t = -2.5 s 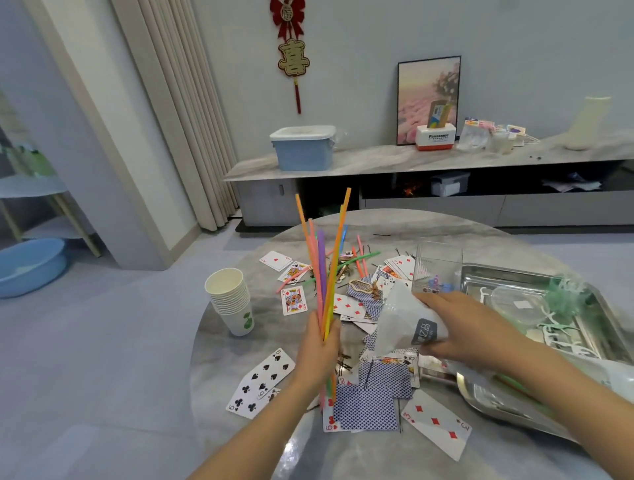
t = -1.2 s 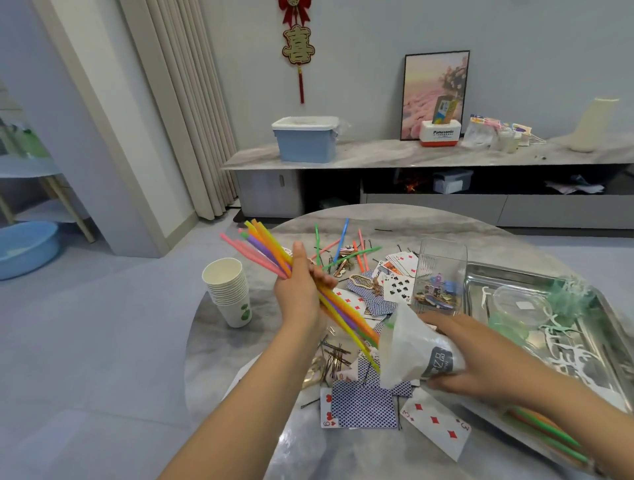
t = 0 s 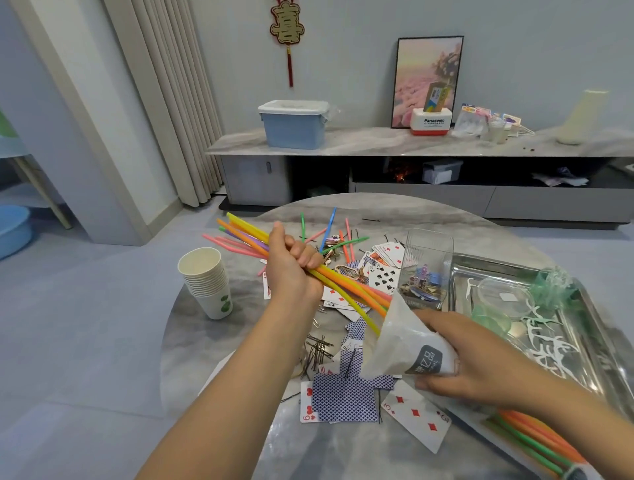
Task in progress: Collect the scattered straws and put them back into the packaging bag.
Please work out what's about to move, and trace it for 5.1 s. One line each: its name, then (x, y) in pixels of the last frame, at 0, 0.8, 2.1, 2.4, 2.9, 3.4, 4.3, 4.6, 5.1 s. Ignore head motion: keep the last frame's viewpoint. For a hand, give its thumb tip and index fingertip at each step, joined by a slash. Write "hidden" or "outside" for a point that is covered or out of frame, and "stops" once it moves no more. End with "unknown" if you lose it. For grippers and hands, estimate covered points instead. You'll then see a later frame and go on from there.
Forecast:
plastic straw packaging bag: (471, 391) (461, 385) (470, 367) (473, 371) (417, 319) (396, 308) (401, 316) (398, 318) (397, 320)
bunch of orange, yellow, purple and pink straws: (312, 267) (343, 272) hidden hidden hidden hidden hidden hidden hidden
bunch of blue, green and red straws: (328, 239) (328, 239) (328, 239) (328, 239) (328, 239) (324, 234) (329, 233) (309, 241) (306, 250)
left hand: (283, 222)/(289, 248) (351, 239)/(353, 265) (393, 260)/(410, 251) (388, 259)/(406, 261) (311, 249)/(312, 247) (333, 246)/(310, 236) (318, 247)/(315, 254) (300, 254)/(300, 257) (310, 256)/(293, 255)
right hand: (412, 386)/(394, 313) (398, 346)/(398, 287) (403, 317)/(420, 275) (400, 319)/(420, 275) (363, 276)/(385, 246) (349, 274)/(368, 253) (352, 279)/(370, 256) (349, 280)/(368, 254) (347, 283)/(367, 255)

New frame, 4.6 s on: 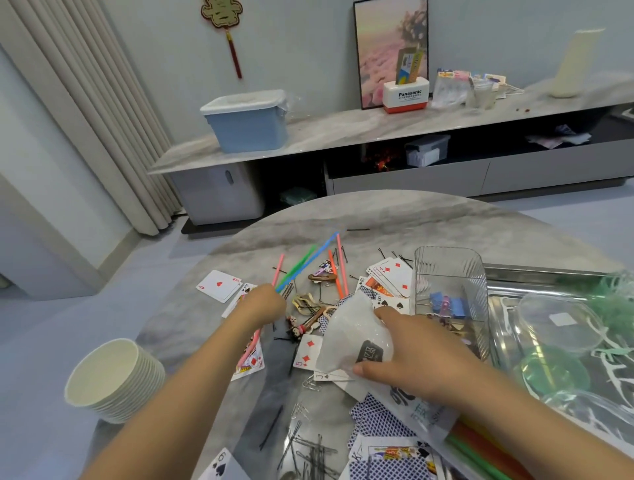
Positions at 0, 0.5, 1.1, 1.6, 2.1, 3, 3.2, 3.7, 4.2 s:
plastic straw packaging bag: (431, 418) (430, 421) (432, 420) (442, 416) (458, 398) (493, 427) (534, 473) outside outside
bunch of blue, green and red straws: (279, 287) (278, 296) (279, 291) (282, 295) (344, 257) (321, 246) (297, 232) (238, 397) (246, 441)
left hand: (272, 302)/(272, 304) (287, 299)/(265, 299) (276, 290)/(272, 291) (291, 286)/(296, 293) (353, 279)/(338, 278) (323, 236)/(319, 240) (303, 211)/(299, 223) (264, 322)/(272, 349) (289, 342)/(298, 377)
right hand: (343, 362)/(364, 303) (341, 367)/(362, 304) (349, 368)/(368, 309) (357, 361)/(378, 306) (379, 336)/(398, 295) (393, 348)/(417, 291) (413, 381)/(438, 300) outside/(457, 362) outside/(449, 374)

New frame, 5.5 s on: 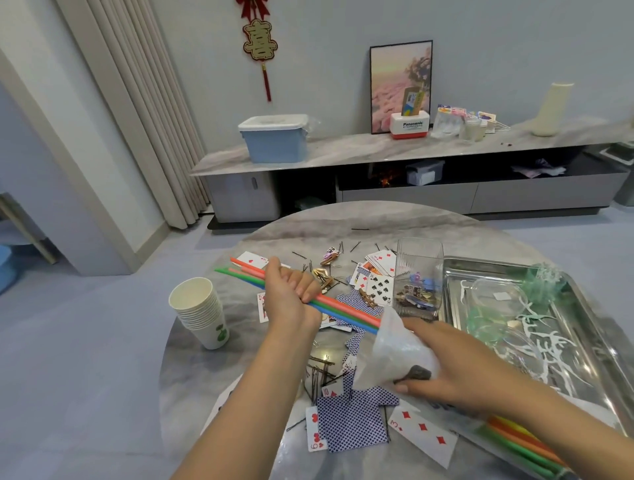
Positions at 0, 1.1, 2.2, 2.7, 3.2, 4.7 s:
plastic straw packaging bag: (466, 406) (471, 406) (420, 413) (405, 438) (396, 455) (393, 469)
bunch of blue, green and red straws: (312, 298) (380, 308) hidden hidden hidden hidden
left hand: (282, 253)/(285, 279) (377, 286)/(391, 277) (370, 296)/(379, 302) (383, 302)/(404, 293) (390, 313)/(382, 310) (375, 321)/(374, 324)
right hand: (390, 390)/(384, 318) (393, 359)/(400, 301) (375, 316)/(374, 295) (410, 297)/(424, 314) (398, 304)/(410, 312) (393, 322)/(397, 327)

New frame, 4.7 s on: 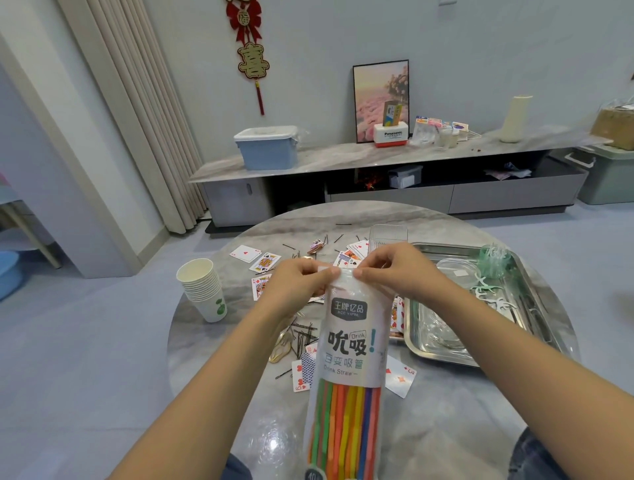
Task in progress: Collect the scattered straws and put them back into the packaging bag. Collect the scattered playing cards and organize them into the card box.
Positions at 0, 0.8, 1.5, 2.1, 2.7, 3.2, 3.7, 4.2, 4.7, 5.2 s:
plastic straw packaging bag: (351, 374) (336, 370) (338, 361) (327, 327) (335, 294) (405, 221) (430, 237) (417, 230) stops
left hand: (338, 271)/(338, 274) (342, 269)/(342, 272) (330, 260)/(329, 267) (347, 270)/(322, 246) (372, 297)/(356, 231) (386, 227)/(376, 206) (393, 236)/(390, 227) (396, 247)/(396, 240) (431, 296)/(427, 289) (392, 303)/(398, 294)
right hand: (350, 270)/(354, 274) (351, 270)/(359, 277) (360, 265)/(370, 273) (373, 244)/(368, 252) (370, 261)/(371, 251) (446, 220)/(443, 220) (447, 242)/(444, 243) (433, 261)/(428, 257) (459, 298)/(453, 284) (445, 300)/(447, 286)

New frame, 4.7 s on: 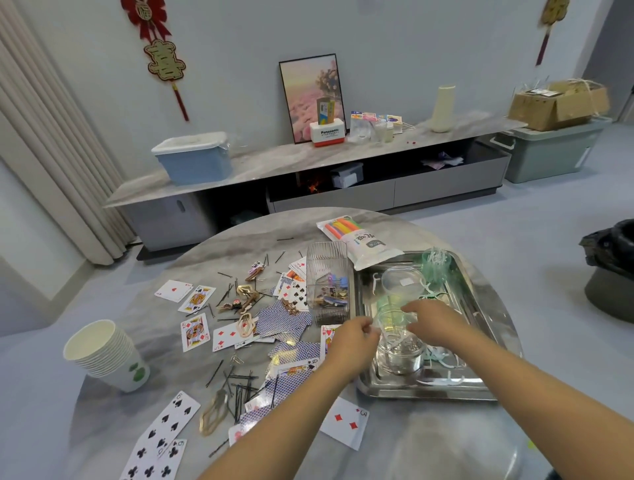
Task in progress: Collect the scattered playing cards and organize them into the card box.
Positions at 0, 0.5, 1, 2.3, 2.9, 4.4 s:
stack of playing cards with nine of hearts: (292, 379) (296, 382) (300, 385) (282, 372) (305, 382) (307, 383)
blue-backed playing cards with ten of clubs: (278, 432) (278, 432) (278, 432) (278, 432) (277, 432) (255, 380)
left hand: (376, 324)/(372, 314) (336, 338)/(342, 324) (307, 387)/(300, 356) (277, 367)/(285, 367) (275, 439)/(263, 398) (266, 379)/(261, 368)
right hand: (405, 319)/(399, 301) (392, 324)/(393, 306) (346, 332)/(341, 317) (288, 367)/(290, 345) (306, 368)/(304, 366) (309, 370)/(307, 370)

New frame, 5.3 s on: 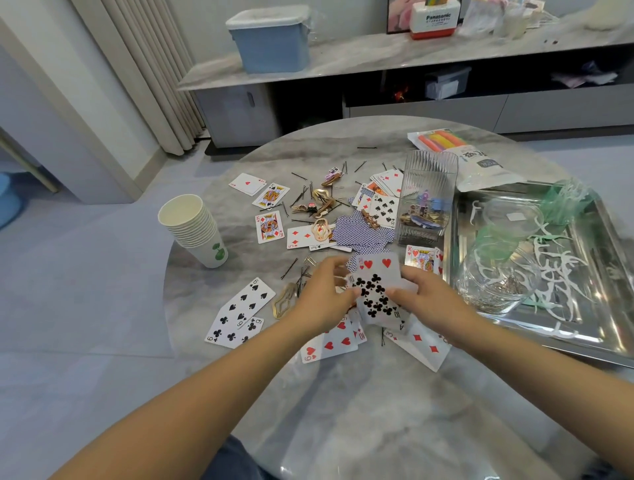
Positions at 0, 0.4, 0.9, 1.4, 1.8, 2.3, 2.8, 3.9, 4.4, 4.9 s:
stack of playing cards with nine of hearts: (379, 282) (383, 304) (388, 306) (392, 312) (381, 308) (376, 310) (384, 313) (348, 304) (370, 309) (362, 303)
blue-backed playing cards with ten of clubs: (374, 296) (380, 304) (388, 306) (391, 309) (379, 293) (392, 302) hidden hidden hidden hidden
red playing cards with six of hearts: (329, 340) (329, 340) (334, 338) (332, 323) (347, 313) (372, 312) (386, 316) (349, 306) (361, 303) (350, 294)
three of diamonds playing card: (421, 342) (421, 342) (421, 342) (421, 342) (421, 342) (421, 342) (421, 342) (411, 342) (384, 307) (368, 298)
left hand: (357, 281)/(352, 258) (355, 308)/(364, 286) (346, 342)/(337, 295) (341, 314)/(335, 299) (357, 300)/(350, 290) (360, 291)/(367, 283) (367, 313)/(381, 297) (342, 300)/(345, 286) (367, 302)/(376, 290) (354, 299)/(358, 287)
right hand: (387, 287)/(376, 276) (377, 308)/(375, 302) (383, 300)/(380, 289) (384, 301)/(382, 293) (375, 295)/(358, 292) (371, 306)/(364, 290) (382, 300)/(379, 294) (400, 346)/(414, 319) (387, 300)/(390, 291) (410, 287)/(416, 255)

